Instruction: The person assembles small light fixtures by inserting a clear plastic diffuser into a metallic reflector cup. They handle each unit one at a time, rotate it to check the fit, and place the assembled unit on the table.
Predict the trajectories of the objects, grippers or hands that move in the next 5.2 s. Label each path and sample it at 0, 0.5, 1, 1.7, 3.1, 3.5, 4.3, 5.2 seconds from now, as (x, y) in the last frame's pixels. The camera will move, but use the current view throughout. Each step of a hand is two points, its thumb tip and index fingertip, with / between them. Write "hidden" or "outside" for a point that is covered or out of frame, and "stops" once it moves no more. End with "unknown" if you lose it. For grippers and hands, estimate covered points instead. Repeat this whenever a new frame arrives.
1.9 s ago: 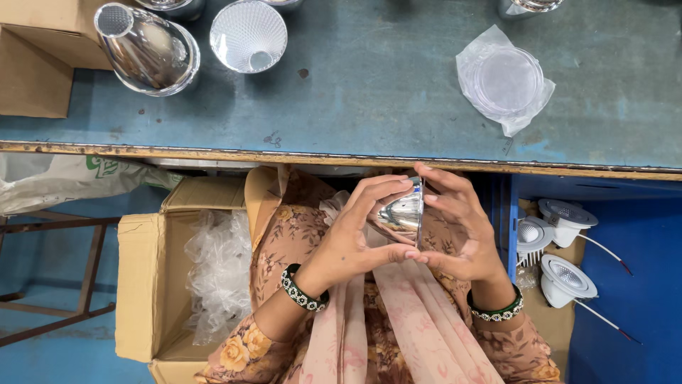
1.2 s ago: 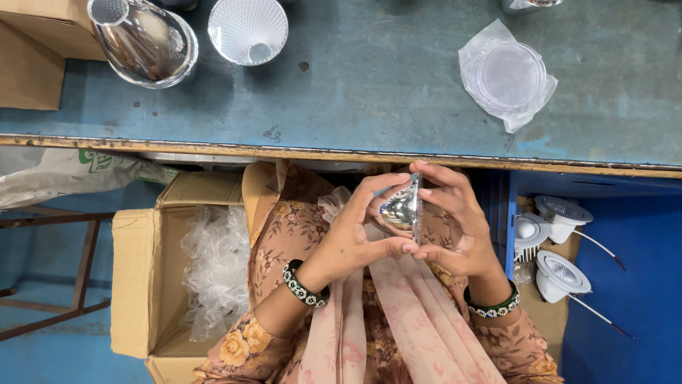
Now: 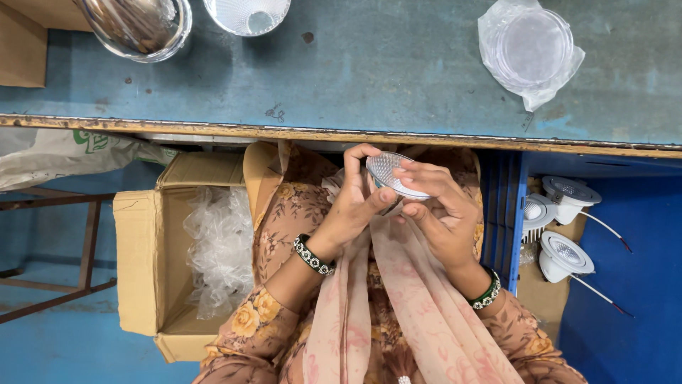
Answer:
metallic reflector cup: (396, 178) (396, 178) (393, 175) (394, 192) (461, 126) outside outside outside
metallic reflector cup: hidden hidden hidden hidden hidden hidden outside (679, 20)
left hand: (390, 188)/(376, 148) (388, 192)/(376, 152) (381, 174)/(379, 148) (365, 182)/(390, 159) (368, 85)/(360, 61) (402, 117)/(393, 118) stops
right hand: (402, 208)/(403, 184) (404, 206)/(406, 190) (399, 204)/(409, 178) (403, 210)/(408, 188) (453, 176)/(488, 115) (382, 9)/outside outside outside

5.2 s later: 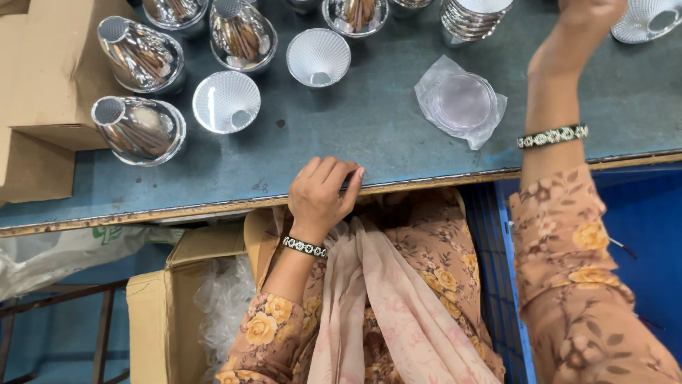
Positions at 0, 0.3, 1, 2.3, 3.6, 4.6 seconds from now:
metallic reflector cup: (558, 61) (581, 84) (550, 106) (461, 226) (413, 228) (412, 228)
clear plastic diffuser disc: hidden hidden hidden (381, 167) (392, 231) (389, 231)
left hand: (359, 168)/(353, 171) (370, 159)/(363, 160) (464, 133)/(468, 77) (357, 171)/(365, 137) (402, 278)/(393, 207) (400, 277)/(391, 211)
right hand: outside (645, 95)/(578, 69) (613, 107)/(554, 79) (529, 220)/(436, 193) (407, 269)/(423, 211) (406, 258)/(419, 211)

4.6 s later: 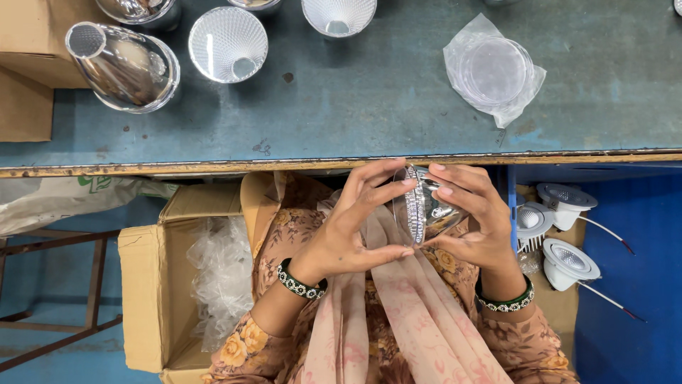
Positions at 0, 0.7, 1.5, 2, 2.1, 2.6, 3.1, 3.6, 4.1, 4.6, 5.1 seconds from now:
metallic reflector cup: (432, 206) (428, 209) (409, 197) (419, 197) (418, 198) (416, 200) (414, 199) (412, 199) (408, 192) (413, 209) (427, 212)
clear plastic diffuser disc: (406, 206) (406, 210) (407, 203) (419, 212) (419, 214) (418, 222) (416, 219) (413, 218) (412, 205) (419, 227) (432, 222)
left hand: (411, 255)/(413, 185) (413, 257)/(412, 181) (407, 228)/(427, 183) (407, 223)/(397, 170) (405, 224)/(394, 170) (402, 232)/(401, 180) (405, 229)/(406, 178) (405, 227)/(404, 176) (396, 214)/(392, 172) (409, 239)/(412, 202) (395, 224)/(405, 187)
right hand: (418, 236)/(442, 188) (411, 248)/(434, 186) (401, 206)/(422, 163) (420, 224)/(434, 164) (420, 221)/(435, 164) (420, 231)/(427, 189) (416, 228)/(423, 209) (423, 221)/(428, 203) (449, 195)/(441, 188) (419, 237)/(423, 213) (443, 214)/(437, 195)

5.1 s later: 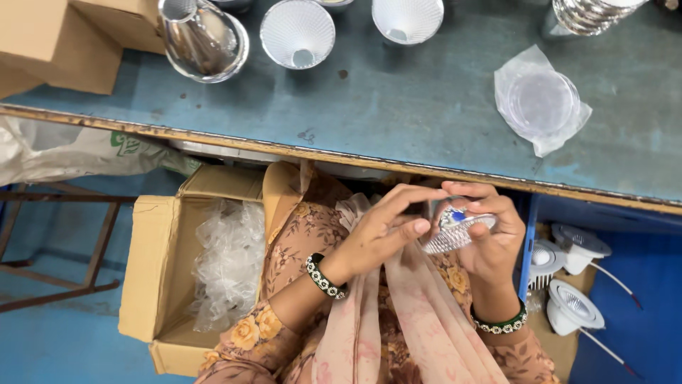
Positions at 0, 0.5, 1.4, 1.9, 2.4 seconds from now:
metallic reflector cup: (455, 224) (454, 119) (437, 13) stops
left hand: (425, 230)/(437, 197) (426, 140)/(436, 100) (447, 22)/outside (363, 202)/(369, 188) (338, 146)/(331, 130)
right hand: (473, 228)/(468, 209) (524, 168)/(513, 151) (535, 135)/(514, 148) (518, 133)/(505, 149) (516, 139)/(510, 155)

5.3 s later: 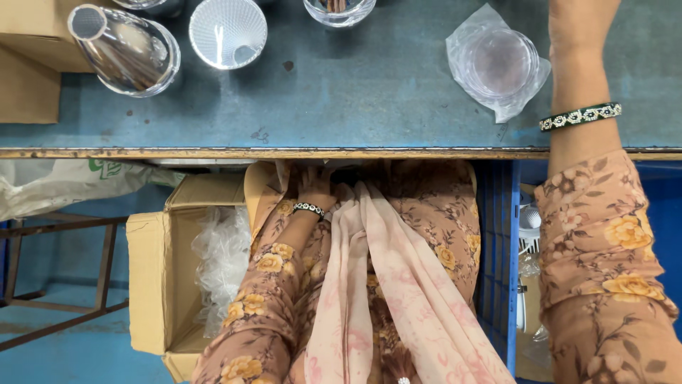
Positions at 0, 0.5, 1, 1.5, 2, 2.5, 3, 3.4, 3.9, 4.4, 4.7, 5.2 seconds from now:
metallic reflector cup: hidden hidden (445, 91) (393, 160) (428, 47) (414, 55) stops
metallic reflector cup: hidden hidden (427, 95) (374, 172) (340, 94) (333, 73) (402, 199) (479, 103) (481, 118) (459, 148) (420, 210) (399, 106)
left hand: (339, 188)/(330, 167) (338, 194)/(333, 175) (408, 218)/(390, 172) (394, 209)/(363, 138) (342, 139)/(305, 61) (333, 119)/(300, 39) (382, 223)/(374, 177) (341, 179)/(326, 159) (330, 144)/(319, 131) (418, 211)/(428, 178) (401, 217)/(418, 177) (392, 146)/(387, 68)

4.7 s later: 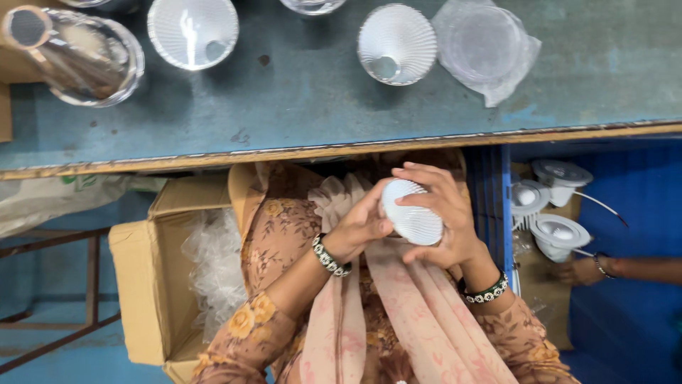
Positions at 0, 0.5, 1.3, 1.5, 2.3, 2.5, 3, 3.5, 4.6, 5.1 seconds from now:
metallic reflector cup: (410, 211) (381, 104) (357, 103) (353, 100) (353, 103) (355, 103) (367, 109) (375, 118) (386, 143) (362, 141)
clear plastic diffuser disc: hidden hidden hidden hidden hidden hidden (487, 50) (555, 71) (425, 140) (403, 141)
left hand: (391, 221)/(407, 173) (376, 152)/(366, 61) (354, 143)/(338, 62) (350, 140)/(336, 61) (353, 142)/(335, 61) (356, 142)/(338, 57) (363, 146)/(347, 62) (372, 155)/(362, 70) (386, 193)/(380, 94) (363, 192)/(351, 98)
right hand: (406, 258)/(403, 196) (450, 69)/(512, 6) (444, 75)/(517, 5) (450, 72)/(517, 8) (447, 61)/(520, 11) (448, 64)/(515, 17) (458, 66)/(517, 19) (575, 77)/(581, 31) (441, 139)/(439, 98) (373, 190)/(410, 111)

